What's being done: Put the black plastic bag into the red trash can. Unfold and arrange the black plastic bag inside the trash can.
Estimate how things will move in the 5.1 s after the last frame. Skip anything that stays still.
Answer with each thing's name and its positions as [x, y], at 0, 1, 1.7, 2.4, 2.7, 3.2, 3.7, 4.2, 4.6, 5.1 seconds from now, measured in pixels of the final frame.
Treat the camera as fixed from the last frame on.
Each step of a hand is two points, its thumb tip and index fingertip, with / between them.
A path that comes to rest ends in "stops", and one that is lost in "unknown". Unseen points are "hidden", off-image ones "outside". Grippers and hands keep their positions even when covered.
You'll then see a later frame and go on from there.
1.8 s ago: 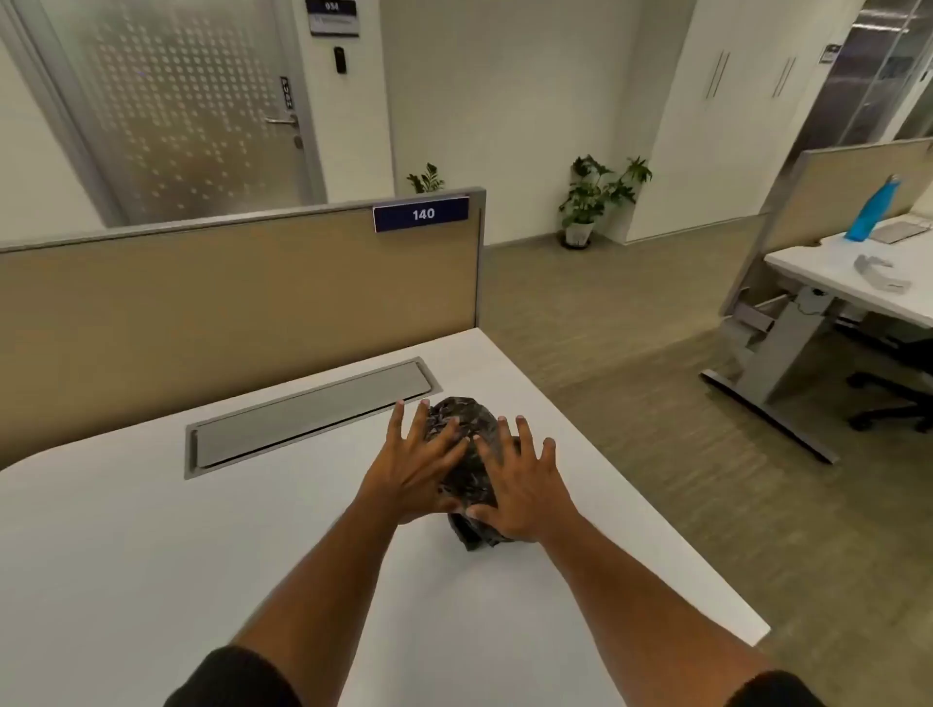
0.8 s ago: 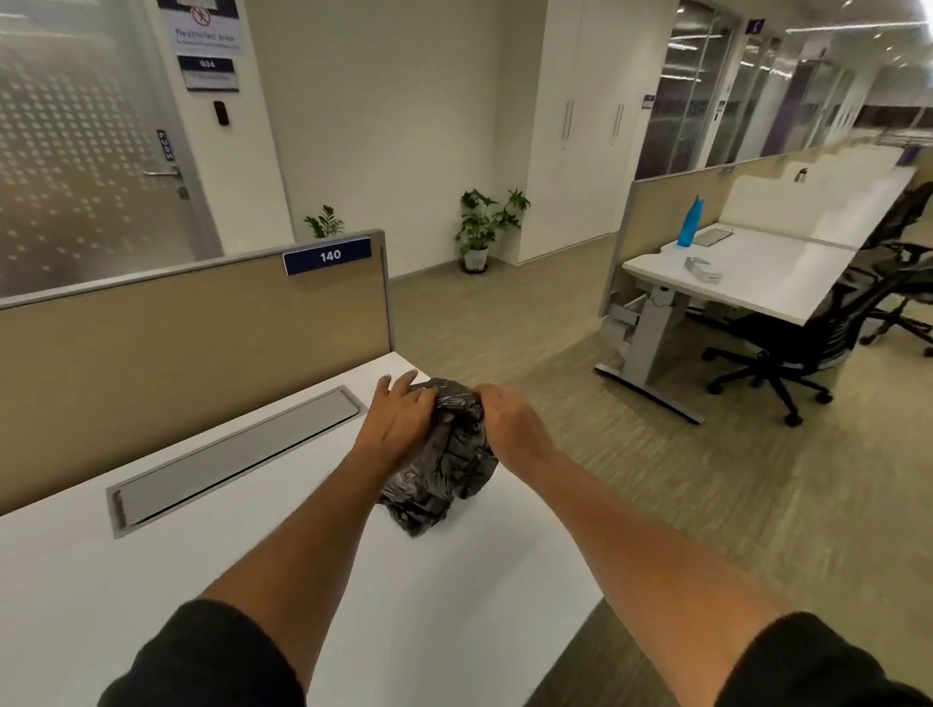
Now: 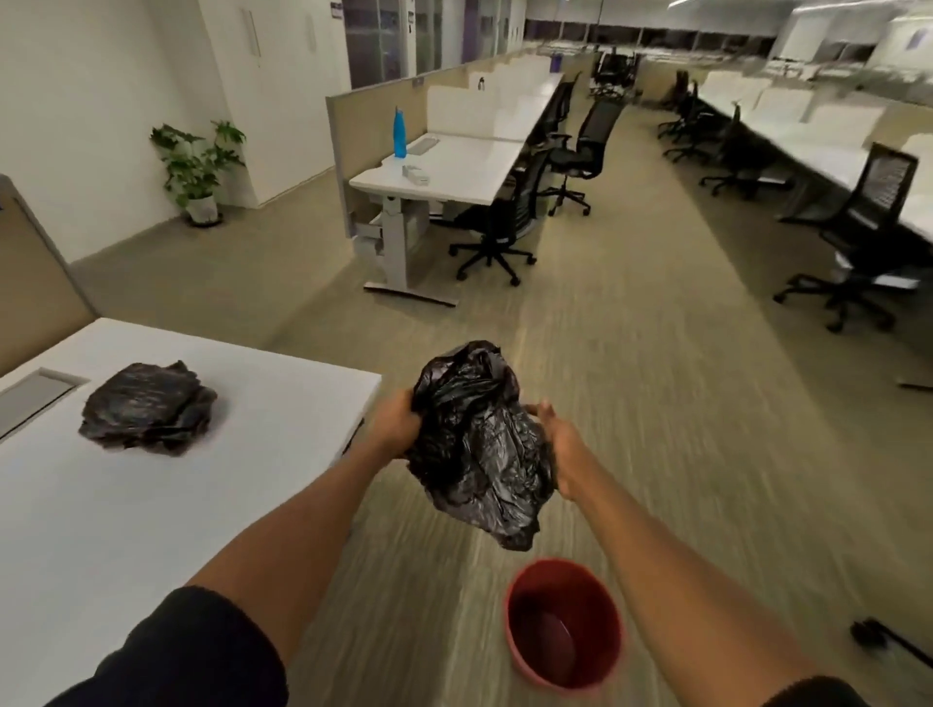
black plastic bag: [480, 443] [585, 534] [586, 540] [595, 586] [592, 601] [577, 603] [578, 591] [572, 604] stops
left hand: [420, 413]/[427, 413] [501, 492]/[512, 496] [592, 542]/[589, 526] [530, 572]/[508, 562] [533, 561]/[525, 573] [562, 582]/[538, 572] [546, 536]/[535, 536] [536, 547]/[509, 557] [542, 550]/[521, 564] [523, 579]/[522, 573]
right hand: [533, 399]/[509, 413] [652, 564]/[649, 571] [593, 530]/[589, 529] [669, 597]/[666, 590] [646, 608]/[641, 609] [618, 594]/[619, 600] [608, 574]/[622, 584] [606, 595]/[621, 614] [631, 628]/[658, 668] [624, 665]/[622, 667]

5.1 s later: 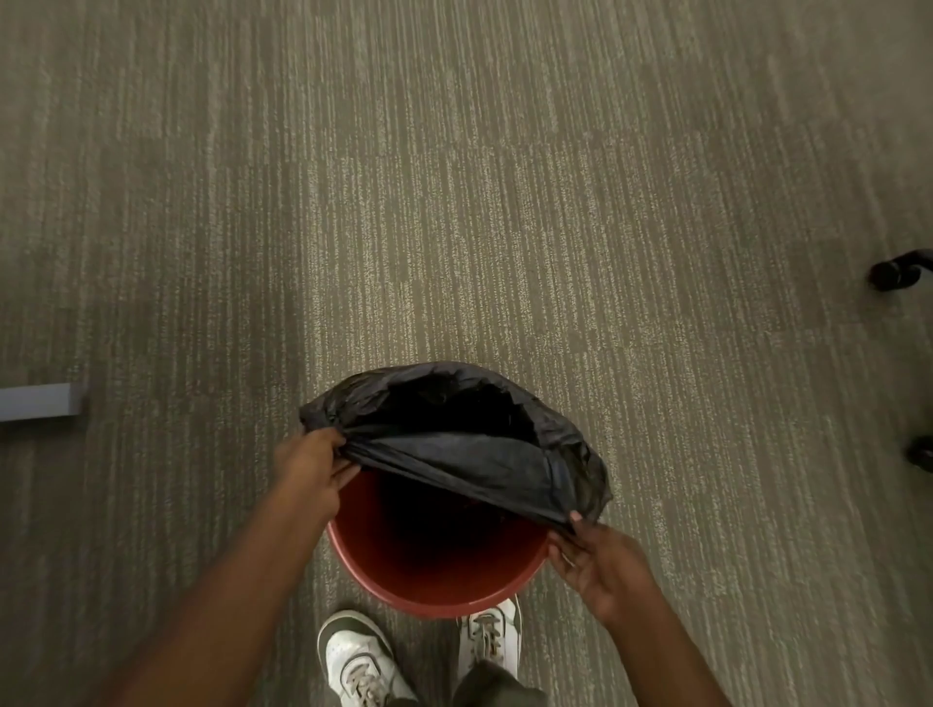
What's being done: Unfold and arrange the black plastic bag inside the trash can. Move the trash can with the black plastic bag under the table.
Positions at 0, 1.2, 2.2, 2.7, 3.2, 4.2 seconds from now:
black plastic bag: [459, 442] [440, 495] [444, 486] [447, 483] [448, 493] [266, 514]
red trash can: [443, 510] [443, 510] [443, 510] [443, 510] [436, 501] [158, 588]
left hand: [346, 444]/[346, 427] [315, 583]/[319, 564] [314, 518]/[319, 516] [298, 445]/[300, 433] [355, 403]/[354, 436] [180, 575]/[144, 576]
right hand: [564, 520]/[561, 519] [496, 639]/[499, 624] [499, 607]/[498, 599] [586, 544]/[579, 527] [552, 451]/[550, 473] [357, 466]/[369, 461]

